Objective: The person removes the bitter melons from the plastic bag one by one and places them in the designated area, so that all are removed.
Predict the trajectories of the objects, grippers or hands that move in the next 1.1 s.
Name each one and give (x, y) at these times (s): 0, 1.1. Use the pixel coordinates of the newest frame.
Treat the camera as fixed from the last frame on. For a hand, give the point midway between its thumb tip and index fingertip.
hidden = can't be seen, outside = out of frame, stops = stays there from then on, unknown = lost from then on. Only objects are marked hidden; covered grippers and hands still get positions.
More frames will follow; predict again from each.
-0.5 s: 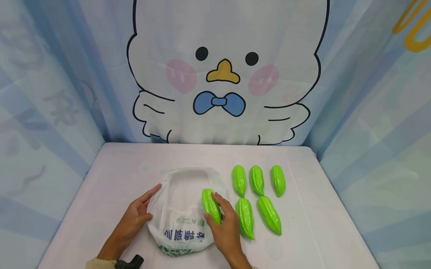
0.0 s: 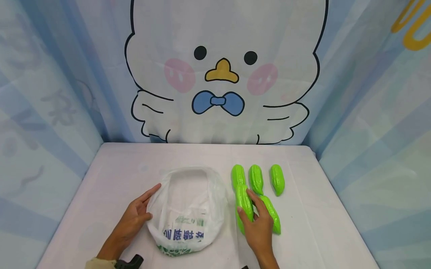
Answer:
green bitter melon: (244, 203) (284, 211)
right hand: (243, 198) (285, 205)

